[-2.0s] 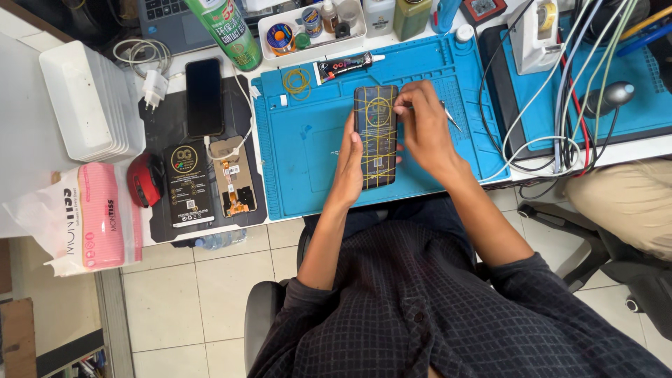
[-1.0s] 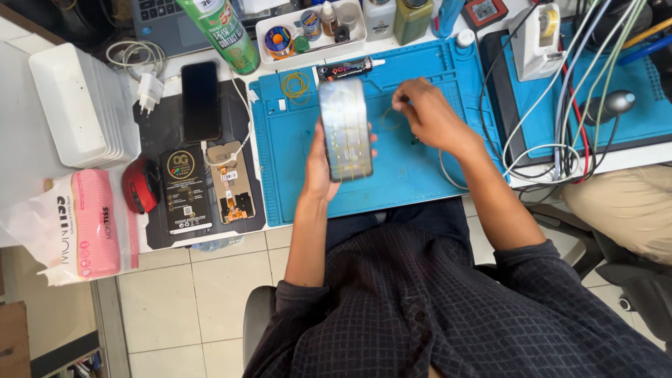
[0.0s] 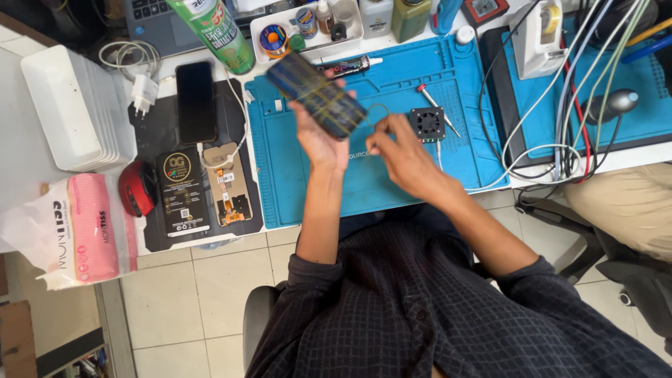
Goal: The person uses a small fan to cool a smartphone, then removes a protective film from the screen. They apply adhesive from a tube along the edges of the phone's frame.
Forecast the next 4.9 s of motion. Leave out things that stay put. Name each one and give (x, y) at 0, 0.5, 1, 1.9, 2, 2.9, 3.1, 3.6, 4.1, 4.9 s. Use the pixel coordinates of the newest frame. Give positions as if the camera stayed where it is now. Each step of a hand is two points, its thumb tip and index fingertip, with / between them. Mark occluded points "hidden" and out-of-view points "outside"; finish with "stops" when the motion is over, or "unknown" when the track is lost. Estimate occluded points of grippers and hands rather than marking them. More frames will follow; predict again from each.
smartphone with printed screen film: (316, 96) (332, 101) (347, 100) (321, 97) (330, 101) (350, 97) (336, 98) (318, 93) stops
left hand: (287, 103)/(312, 71) (303, 104)/(337, 76) (316, 102)/(359, 81) (286, 100)/(321, 68) (296, 99)/(333, 69) (316, 90)/(361, 73) (295, 93)/(338, 65) (288, 109)/(298, 68) (283, 98)/(314, 59) (295, 106)/(312, 60)
right hand: (381, 150)/(375, 145) (382, 119)/(377, 102) (379, 118)/(379, 113) (392, 117)/(389, 114) (392, 117)/(384, 111) (389, 101)/(377, 91) (390, 115)/(381, 112) (380, 146)/(373, 140) (401, 112)/(392, 107) (369, 120)/(371, 116)

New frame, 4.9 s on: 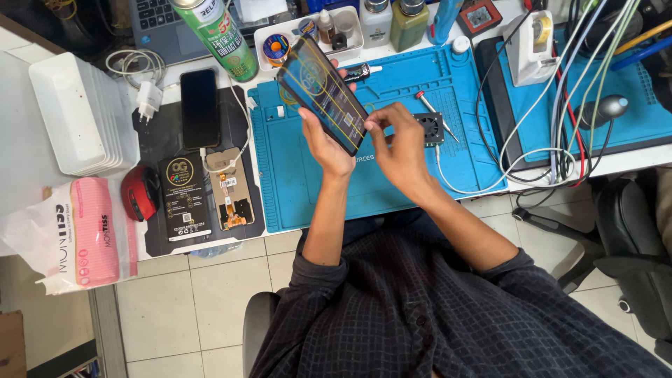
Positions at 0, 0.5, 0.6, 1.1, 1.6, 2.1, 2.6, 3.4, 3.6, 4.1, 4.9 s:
smartphone with printed screen film: (323, 97) (353, 121) (355, 125) (312, 97) (312, 102) (371, 142) (320, 99) (349, 103) (383, 136) (356, 119) (317, 113)
left hand: (298, 110)/(314, 67) (323, 103)/(368, 94) (327, 104)/(370, 98) (280, 105)/(299, 64) (280, 120)/(294, 67) (352, 114)/(389, 123) (288, 105)/(308, 65) (331, 105)/(364, 85) (338, 111)/(402, 118) (312, 103)/(368, 89) (275, 104)/(319, 78)
right hand: (368, 124)/(371, 121) (419, 63)/(418, 61) (433, 49)/(433, 49) (362, 137)/(364, 128) (372, 127)/(373, 121) (421, 64)/(425, 63) (372, 123)/(374, 118) (363, 117)/(369, 111) (396, 47)/(396, 42) (402, 91)/(395, 89) (397, 114)/(396, 114)

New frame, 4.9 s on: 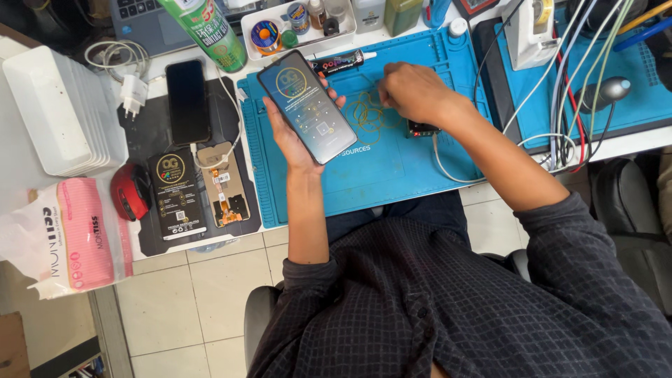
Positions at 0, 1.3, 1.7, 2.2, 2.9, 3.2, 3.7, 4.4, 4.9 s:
bunch of yellow rubber bands: (368, 111) (363, 108) (369, 105) (368, 108) (367, 108) (364, 107) (369, 105) (376, 93) (370, 94)
right hand: (392, 103)/(391, 103) (388, 101)/(390, 94) (373, 96)/(373, 87) (378, 99)/(375, 88) (372, 92)/(373, 88) (381, 89)/(377, 83) (380, 92)/(382, 80) (391, 84)/(385, 61) (375, 90)/(375, 74)

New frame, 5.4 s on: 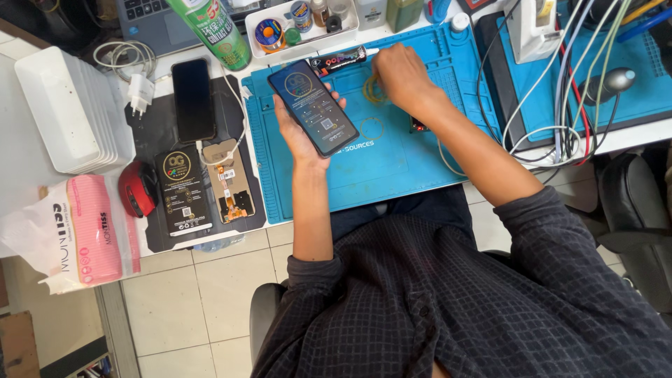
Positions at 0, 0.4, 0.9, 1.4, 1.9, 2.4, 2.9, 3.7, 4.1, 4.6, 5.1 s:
smartphone with printed screen film: (313, 107) (309, 109) (284, 110) (274, 131) (302, 166) (325, 170) (327, 167) (354, 162) stops
bunch of yellow rubber bands: (374, 89) (371, 136) (369, 128) (369, 129) (353, 112) (283, 84) (277, 90) (285, 77) stops
left hand: (272, 96)/(314, 79) (268, 98)/(311, 80) (241, 110)/(273, 71) (228, 133)/(257, 94) (266, 176)/(289, 142) (293, 179)/(322, 147) (296, 173)/(325, 144) (317, 178)/(339, 147) stops
right hand: (384, 78)/(381, 73) (374, 130)/(367, 122) (374, 126)/(373, 115) (373, 129)/(376, 114) (354, 112)/(361, 102) (281, 80)/(280, 64) (277, 91)/(279, 76) (301, 136)/(294, 135) stops

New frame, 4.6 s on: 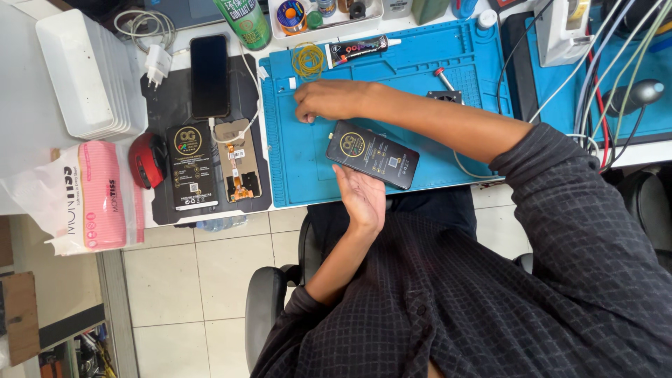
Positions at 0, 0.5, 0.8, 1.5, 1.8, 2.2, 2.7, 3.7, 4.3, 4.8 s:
smartphone with printed screen film: (373, 155) (373, 154) (371, 155) (370, 139) (374, 139) stops
small black cooling fan: (445, 97) (445, 97) (445, 97) (445, 97) (445, 97) (445, 97) (445, 97) (508, 27) (440, 36) (435, 38)
left hand: (334, 164)/(354, 137) (334, 164)/(355, 138) (332, 166)/(353, 139) (316, 151)/(355, 129) (317, 140)/(354, 128) (324, 137)/(348, 127) (324, 136)/(332, 116) (364, 163)/(337, 112) (363, 170)/(333, 123) (365, 170)/(334, 122)
right hand: (316, 119)/(313, 120) (317, 122)/(314, 119) (304, 106)/(303, 106) (295, 84)/(294, 79) (292, 80)/(290, 78) (290, 86)/(291, 78) (310, 76)/(314, 72) (492, 52)/(485, 7) (442, 55)/(432, 14) (444, 51)/(432, 12)

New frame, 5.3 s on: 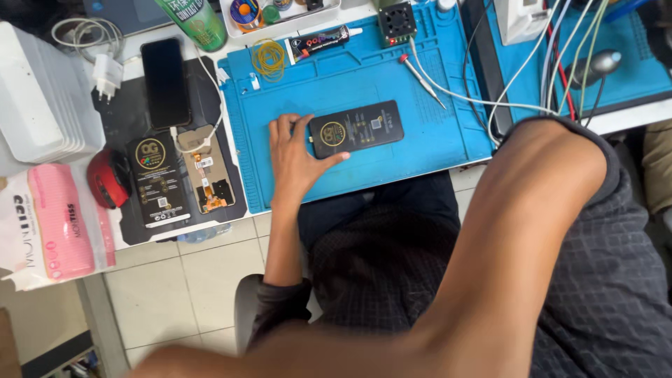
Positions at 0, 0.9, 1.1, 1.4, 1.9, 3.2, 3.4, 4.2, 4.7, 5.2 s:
smartphone with printed screen film: (356, 129) (362, 123) (359, 120) (359, 123) (361, 126) (340, 113) (331, 98) (348, 98) stops
small red-capped screwdriver: (422, 82) (422, 82) (422, 82) (422, 82) (407, 78) (388, 87) stops
left hand: (346, 159)/(309, 119) (353, 155)/(315, 115) (352, 153)/(312, 113) (347, 150)/(308, 109) (352, 155)/(312, 106) (330, 130)/(259, 69) (294, 72)/(294, 38) (308, 67)/(365, 48) (311, 72)/(369, 55) (313, 74)/(363, 61)
right hand: (346, 336)/(284, 331) outside outside (403, 230)/(369, 190) (412, 89)/(405, 72) (327, 92)/(318, 78) (337, 80)/(329, 56) (365, 30)/(364, 14) (348, 40)/(345, 29) (342, 45)/(348, 39)

